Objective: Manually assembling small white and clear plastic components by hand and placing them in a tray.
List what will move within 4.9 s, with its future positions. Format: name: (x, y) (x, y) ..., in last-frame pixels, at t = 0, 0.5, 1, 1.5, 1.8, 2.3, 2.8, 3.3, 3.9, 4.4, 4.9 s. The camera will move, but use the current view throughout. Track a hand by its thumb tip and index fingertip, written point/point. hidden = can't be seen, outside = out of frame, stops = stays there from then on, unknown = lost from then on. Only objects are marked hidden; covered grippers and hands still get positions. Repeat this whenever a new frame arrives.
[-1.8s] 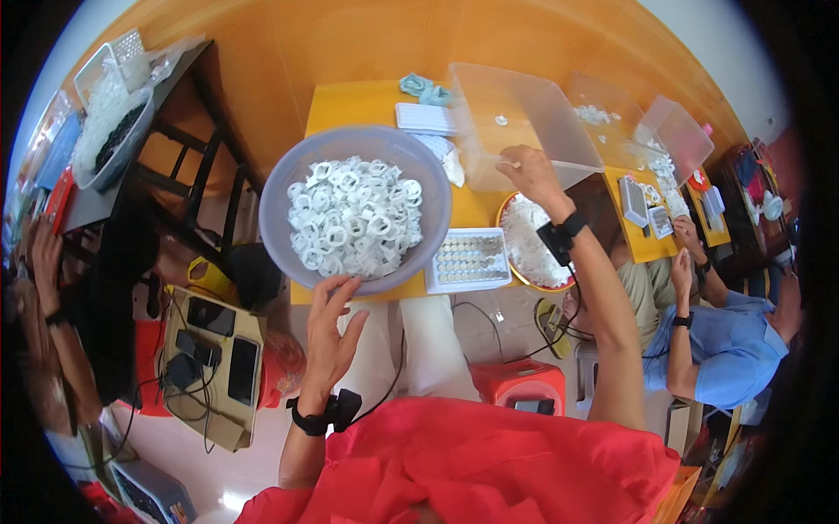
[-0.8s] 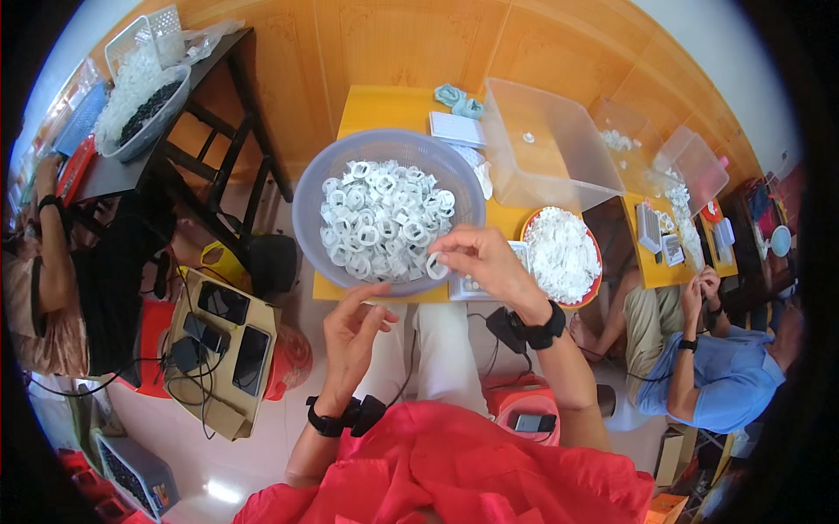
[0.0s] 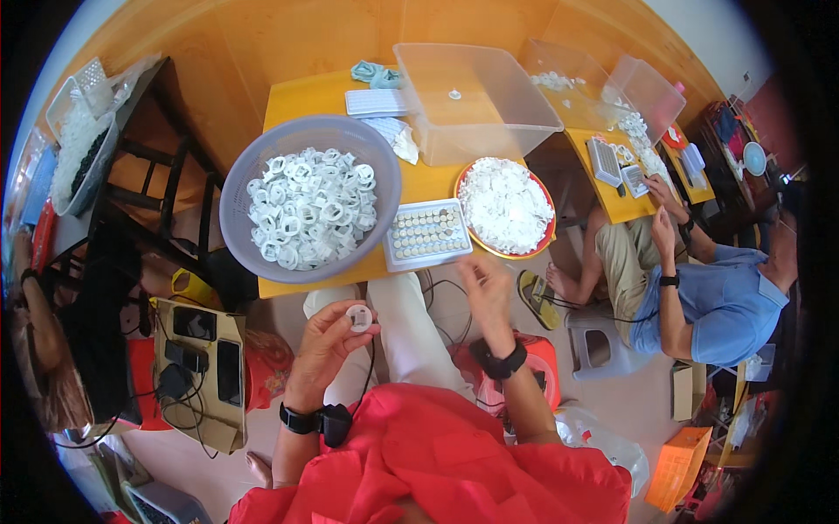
white round plastic housing: (359, 317) (365, 316) (376, 312) (385, 314) (391, 316) (388, 310) (387, 317) (384, 318) (381, 320) (385, 318) hidden
thin metal pick tool: hidden hidden (393, 313) (414, 333) (430, 306) (453, 266) (471, 233) hidden hidden hidden (393, 315)
left hand: (347, 317)/(360, 303) (351, 314)/(366, 301) (363, 313)/(379, 297) (376, 316)/(389, 299) (378, 314)/(394, 300) (379, 313)/(392, 299) (369, 315)/(387, 302) stops
right hand: (456, 272)/(456, 265) (469, 245)/(470, 239) (398, 317)/(395, 307) (400, 320)/(394, 311) (406, 323)/(398, 313) (404, 328)/(393, 316) (468, 253)/(468, 246) (454, 230)/(455, 228) (462, 227)/(463, 218) (426, 287)/(423, 276) (394, 321)/(387, 312)

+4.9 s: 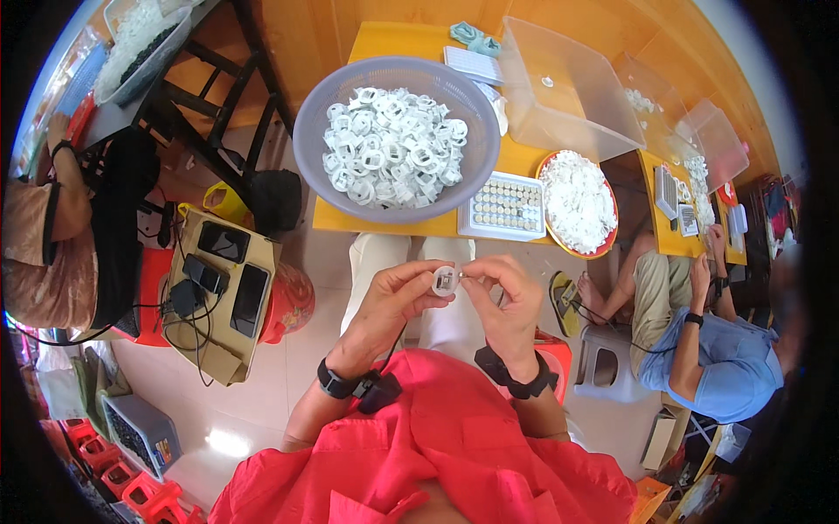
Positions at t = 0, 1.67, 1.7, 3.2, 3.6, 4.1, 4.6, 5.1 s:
small white plastic cover: hidden hidden hidden hidden (580, 239) (519, 256) (484, 277) (459, 284)
thin metal pick tool: (468, 276) (488, 281) (488, 281) hidden hidden hidden hidden hidden
right hand: (467, 283)/(465, 272) (463, 288)/(469, 277) (463, 286)/(470, 275) (582, 245)/(587, 239) (583, 243)/(584, 234) (523, 260)/(519, 250) (493, 282)/(490, 268) (470, 291)/(464, 279)

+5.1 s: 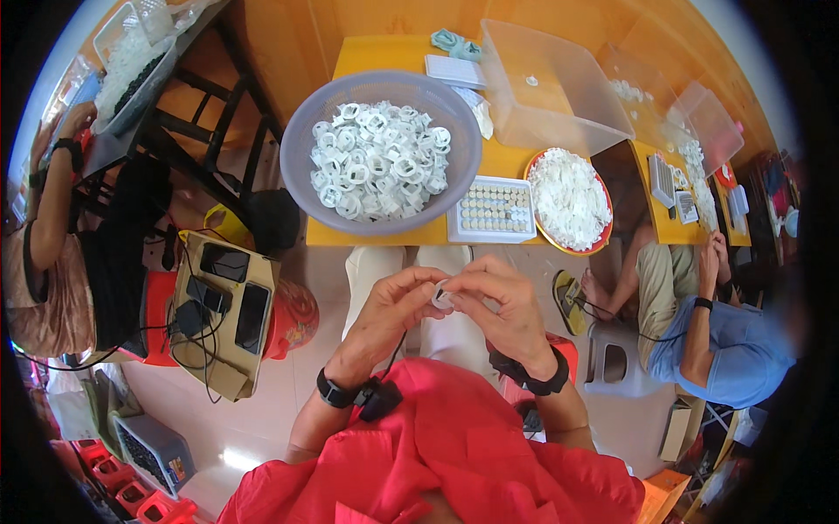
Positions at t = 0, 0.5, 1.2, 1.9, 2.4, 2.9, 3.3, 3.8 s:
white round plastic housing: (443, 296) (441, 293) (442, 296) (441, 287) (438, 289) (439, 290) (435, 294) (404, 285)
left hand: (430, 287)/(447, 277) (431, 285)/(447, 276) (434, 287)/(448, 278) (435, 290)/(440, 276) (440, 296)/(443, 283) (437, 295)/(439, 284) (435, 295)/(440, 289) (417, 287)/(420, 282)
right hand: (458, 297)/(451, 286) (458, 295)/(454, 285) (455, 296)/(450, 288) (459, 292)/(462, 276) (447, 293)/(450, 287) (442, 294)/(446, 291) (442, 295)/(447, 290) (432, 292)/(440, 286)

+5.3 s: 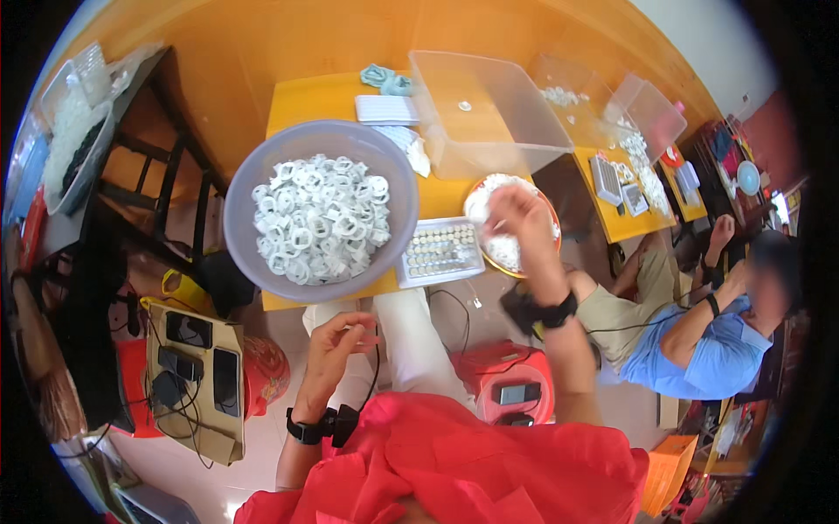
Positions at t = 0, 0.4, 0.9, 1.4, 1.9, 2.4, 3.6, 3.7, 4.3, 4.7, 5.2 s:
white round plastic housing: hidden hidden hidden (364, 260) (390, 328) (407, 331) (390, 346) (393, 343) (404, 339) (406, 339) (399, 340)
thin metal pick tool: hidden hidden hidden hidden hidden hidden hidden (497, 271) (490, 289) (485, 302) (478, 321)
left hand: (361, 327)/(371, 318) (359, 335)/(370, 324) (359, 335)/(370, 325) (348, 327)/(367, 320) (372, 325)/(393, 307) (399, 339)/(401, 313) (374, 334)/(392, 331) (374, 331)/(391, 328) (392, 335)/(399, 324) (396, 336)/(403, 328) (385, 332)/(398, 329)
right hand: (490, 208)/(487, 208) (448, 189)/(446, 182) (387, 218)/(386, 223) (395, 256)/(392, 254) (414, 338)/(409, 323) (406, 348)/(414, 315) (478, 262)/(478, 255) (478, 264)/(477, 257) (421, 343)/(418, 339) (419, 345)/(414, 342) (460, 306)/(458, 292)

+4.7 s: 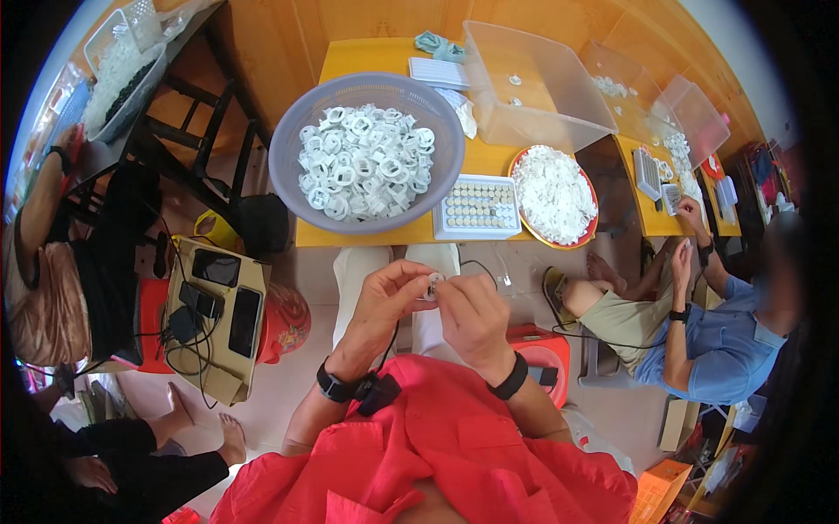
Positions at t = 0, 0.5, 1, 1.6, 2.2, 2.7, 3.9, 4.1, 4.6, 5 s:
thin metal pick tool: (517, 263) (508, 278) (481, 281) (444, 285) hidden hidden hidden hidden hidden hidden
left hand: (425, 281)/(432, 274) (414, 274)/(427, 274) (408, 273)/(423, 274) (416, 275)/(428, 272) (415, 279)/(426, 275) (420, 279)/(429, 275) (440, 287)/(449, 287) (429, 286)/(438, 287) (434, 276)/(443, 278) (428, 270)/(437, 272)
right hand: (447, 293)/(442, 287) (492, 261)/(491, 246) (507, 226)/(507, 219) (446, 285)/(445, 277) (442, 292)/(440, 286) (442, 295)/(444, 286) (448, 294)/(456, 285) (438, 292)/(445, 278) (459, 279)/(461, 264) (562, 213)/(567, 203)

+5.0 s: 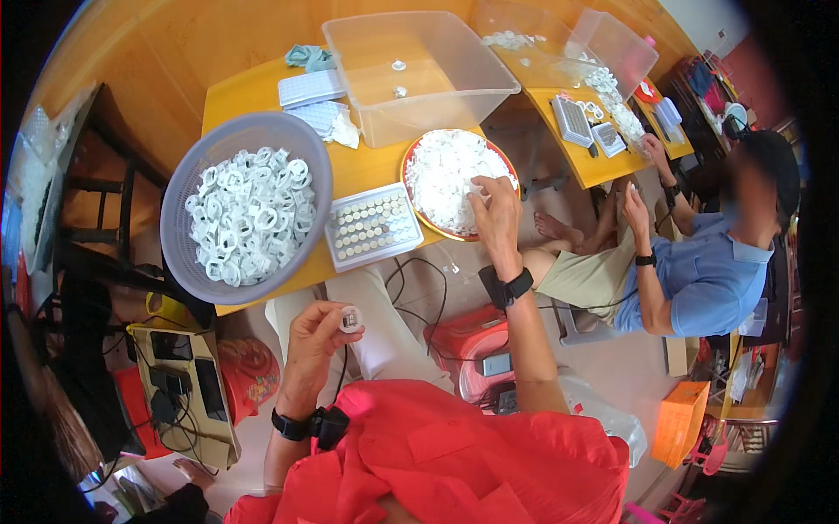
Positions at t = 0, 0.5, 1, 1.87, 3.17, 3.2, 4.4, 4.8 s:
white round plastic housing: (350, 318) (350, 324) (349, 330) (348, 333) (350, 344) (350, 344) (353, 328) (350, 325)
small white plastic cover: hidden hidden (482, 189) (351, 331) (350, 344) (350, 344) hidden hidden
left hand: (335, 311)/(346, 309) (336, 316)/(346, 313) (335, 322)/(348, 319) (333, 323)/(350, 320) (341, 330)/(353, 325) (341, 330)/(353, 325) (348, 332)/(349, 321) (342, 328)/(343, 321)
right hand: (475, 198)/(478, 186) (475, 193)/(475, 184) (484, 186)/(484, 183) (368, 335)/(358, 323) (362, 341)/(353, 334) (361, 341)/(353, 334) (357, 328)/(358, 320) (351, 328)/(352, 320)

